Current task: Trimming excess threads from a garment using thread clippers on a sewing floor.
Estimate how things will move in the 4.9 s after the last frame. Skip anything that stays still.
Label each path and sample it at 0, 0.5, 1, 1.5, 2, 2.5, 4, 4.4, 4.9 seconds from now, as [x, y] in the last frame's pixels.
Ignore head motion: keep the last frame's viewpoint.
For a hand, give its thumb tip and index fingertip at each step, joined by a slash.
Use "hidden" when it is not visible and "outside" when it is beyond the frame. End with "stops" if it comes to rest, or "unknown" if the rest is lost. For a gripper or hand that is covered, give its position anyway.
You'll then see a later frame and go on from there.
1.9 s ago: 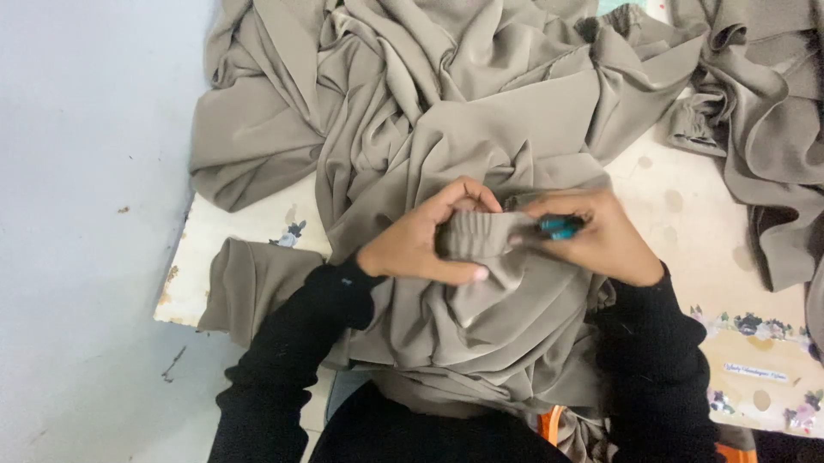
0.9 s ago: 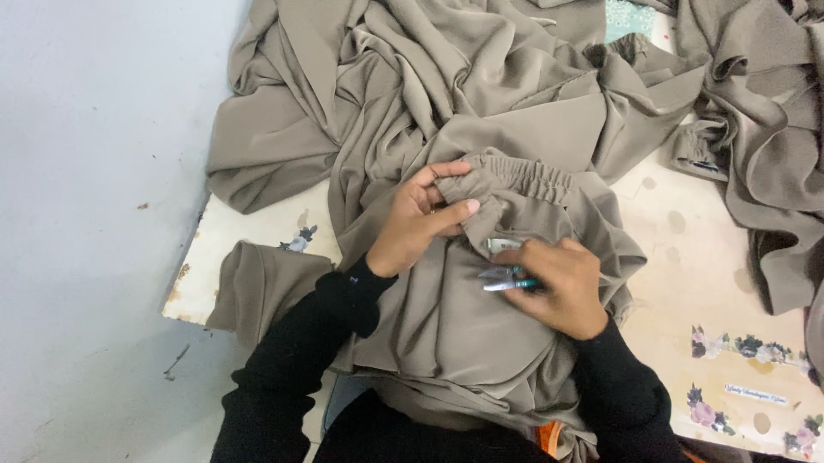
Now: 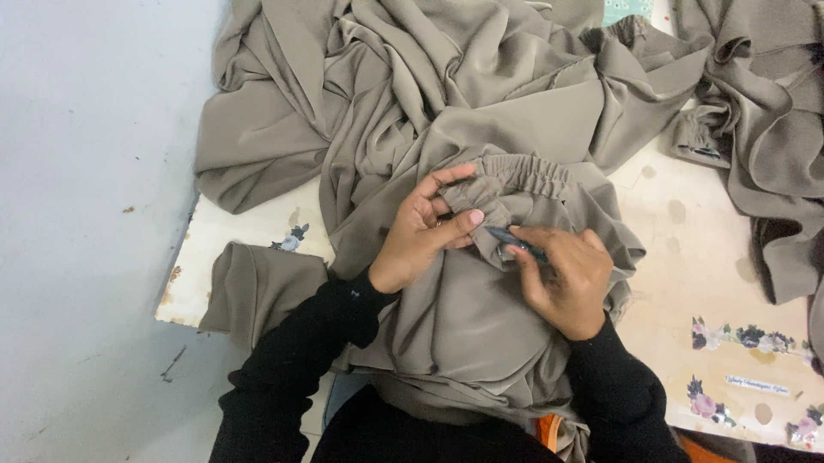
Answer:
teal thread clippers: [518, 243] [517, 249] [514, 248] [564, 280] [546, 270] [525, 292] [508, 276] [512, 266] [524, 273]
left hand: [479, 213]/[471, 173] [483, 217]/[472, 169] [481, 215]/[471, 166] [478, 212]/[472, 167] [502, 247]/[490, 178] [464, 218]/[415, 154] [468, 207]/[430, 142] [469, 220]/[436, 152] [459, 213]/[401, 141]
right hand: [509, 240]/[517, 236] [505, 250]/[510, 243] [507, 249]/[509, 238] [530, 265]/[521, 262] [529, 237]/[531, 234] [487, 321]/[488, 273] [513, 268]/[516, 259] [489, 255]/[497, 227] [506, 275]/[513, 255]

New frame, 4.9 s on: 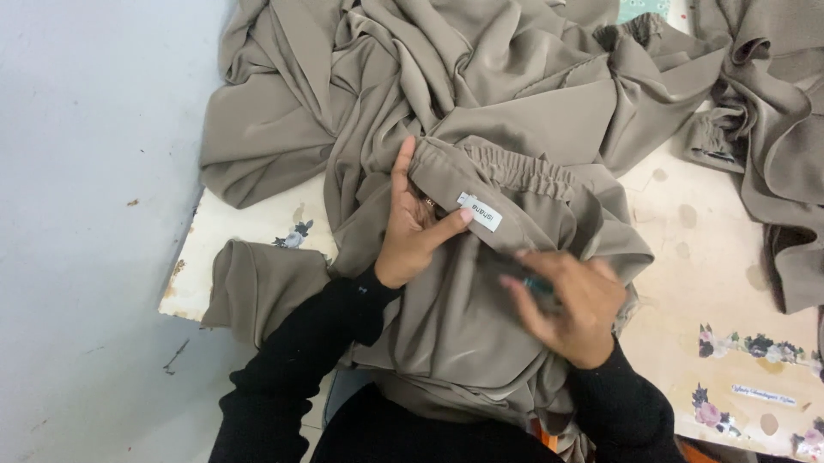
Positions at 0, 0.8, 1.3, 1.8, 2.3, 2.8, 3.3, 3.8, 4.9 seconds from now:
teal thread clippers: [530, 279] [510, 247] [507, 245] [497, 243] [506, 246] [510, 250] [482, 271] [527, 259] [510, 253]
left hand: [466, 216]/[408, 141] [493, 270]/[411, 158] [490, 265]/[417, 162] [481, 242]/[452, 155] [485, 254]/[449, 153] [470, 218]/[424, 152] [488, 231]/[454, 159] [475, 216]/[464, 159] [488, 235]/[475, 182]
right hand: [512, 280]/[519, 260] [527, 254]/[524, 247] [519, 251]/[519, 244] [508, 249]/[510, 244] [518, 253]/[517, 249] [517, 255]/[522, 247] [513, 260]/[496, 247] [530, 266]/[541, 248] [526, 254]/[522, 245]

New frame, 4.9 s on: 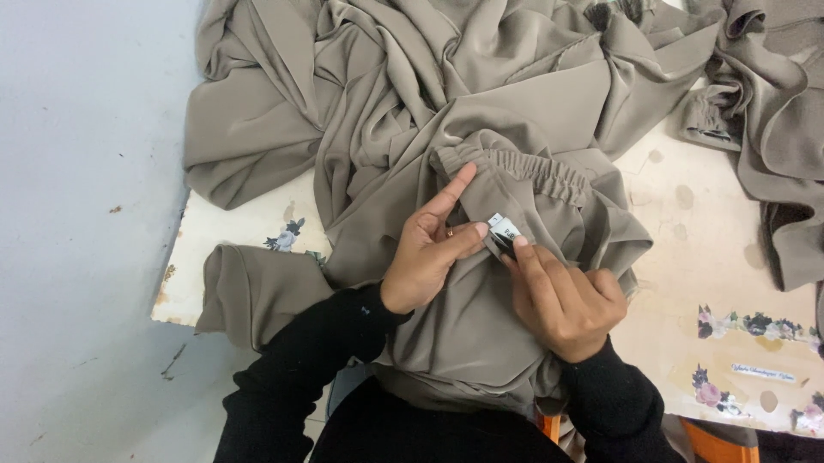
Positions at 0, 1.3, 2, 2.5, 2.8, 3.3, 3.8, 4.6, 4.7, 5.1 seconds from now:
teal thread clippers: [506, 246] [534, 258] [562, 269] [538, 286] [525, 281] [552, 290] [528, 265] [541, 322] [576, 316] [577, 222]
taupe garment with elastic waistband and white label: [483, 280] [486, 281] [484, 286] [488, 284] [480, 283] [481, 284] [469, 269] [481, 298] [483, 302] [488, 295]
left hand: [483, 227]/[468, 173] [492, 243]/[462, 171] [487, 246]/[467, 181] [482, 244]/[464, 178] [449, 214]/[422, 156] [454, 209]/[403, 132] [391, 177]/[343, 120] [474, 253]/[468, 239] [481, 254]/[472, 232] [486, 248]/[480, 219]
right hand: [522, 247]/[518, 237] [507, 247]/[520, 235] [524, 243]/[517, 244] [522, 308]/[507, 255] [504, 281]/[521, 244] [543, 267]/[523, 236] [527, 259]/[527, 243] [510, 326]/[526, 299] [522, 303]/[531, 284] [531, 218]/[532, 225]

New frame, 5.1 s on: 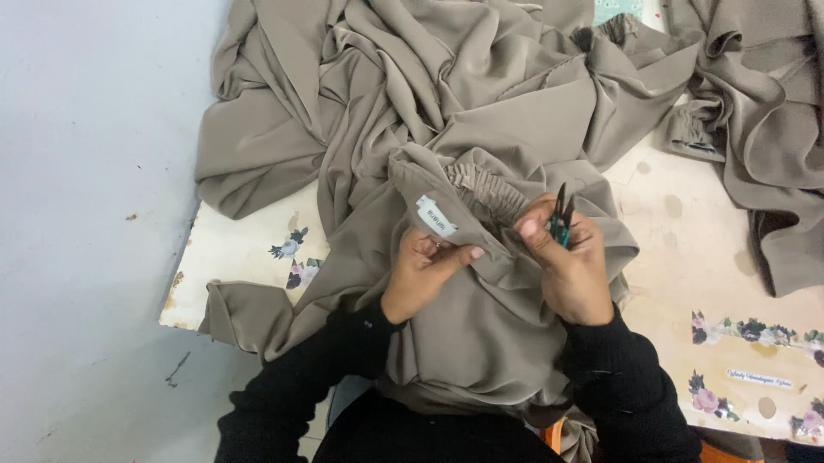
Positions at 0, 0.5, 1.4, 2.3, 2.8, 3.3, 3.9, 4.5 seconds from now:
teal thread clippers: [560, 221] [746, 189] [526, 235] [501, 239] [525, 262] [511, 259] [503, 239] [471, 262]
taupe garment with elastic waistband and white label: [479, 293] [480, 283] [473, 284] [466, 279] [466, 283] [474, 287] [453, 271] [447, 270]
left hand: [477, 249]/[472, 222] [463, 244]/[458, 204] [461, 248]/[454, 194] [469, 251]/[437, 190] [464, 251]/[429, 193] [461, 245]/[448, 220] [407, 158]/[444, 144] [456, 222]/[427, 173]
right hand: [518, 218]/[519, 226] [721, 160]/[729, 161] [501, 235]/[513, 214] [499, 241]/[503, 233] [505, 258]/[519, 241] [547, 229]/[535, 246] [523, 206]/[511, 214] [463, 269]/[469, 238]

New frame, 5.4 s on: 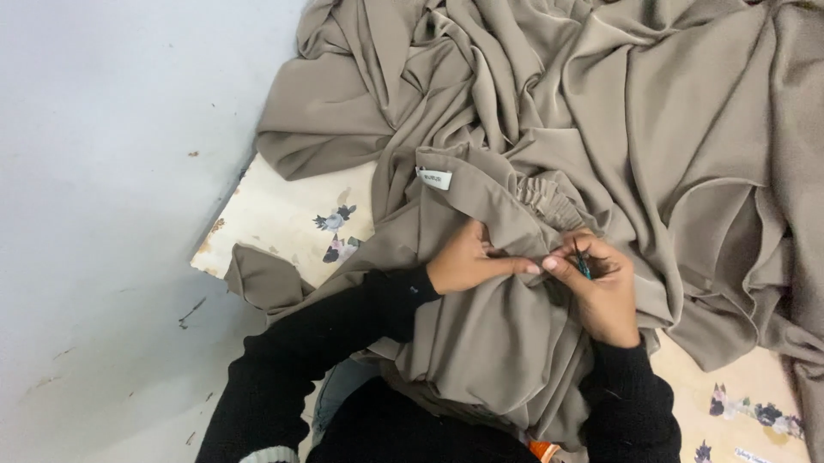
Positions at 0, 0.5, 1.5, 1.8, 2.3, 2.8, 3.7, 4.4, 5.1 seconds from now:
teal thread clippers: [581, 261] [630, 268] [664, 219] [662, 269] [630, 247] [587, 242] [587, 243] [589, 247] [599, 294]
taupe garment with elastic waistband and white label: [482, 296] [495, 298] [518, 289] [531, 336] [531, 324] [510, 312] stops
left hand: [519, 269]/[509, 217] [503, 252]/[491, 216] [536, 391]/[537, 394] [550, 309]/[575, 253] [570, 254]/[548, 227] [540, 247]/[526, 221] [530, 253]/[524, 226] [535, 257]/[527, 232] [538, 240]/[524, 216]
right hand: [541, 259]/[556, 259] [594, 245]/[596, 253] [629, 212]/[618, 198] [590, 263]/[598, 258] [589, 239]/[622, 218] [567, 243]/[583, 229] [569, 242]/[585, 235] [572, 237]/[585, 244] [560, 287]/[557, 298]

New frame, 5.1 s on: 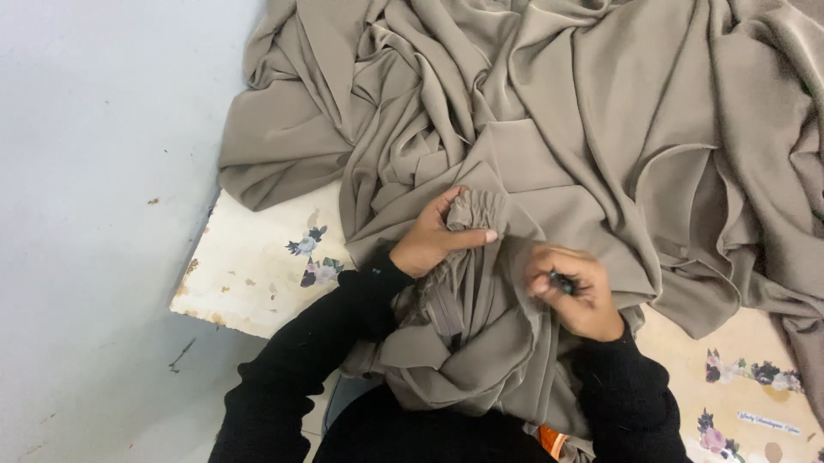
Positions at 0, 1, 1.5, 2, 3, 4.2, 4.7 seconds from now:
teal thread clippers: [561, 282] [548, 266] [543, 250] [573, 245] [576, 265] [549, 232] [558, 236]
left hand: [497, 237]/[480, 215] [505, 252]/[485, 230] [501, 246]/[478, 226] [506, 243]/[486, 222] [472, 222]/[476, 189] [488, 227]/[479, 240] [496, 266]/[466, 255]
right hand: [523, 280]/[524, 291] [527, 263]/[512, 250] [528, 254]/[536, 244] [528, 247]/[545, 213] [525, 276]/[540, 238] [521, 229]/[523, 230] [527, 225]/[527, 229]

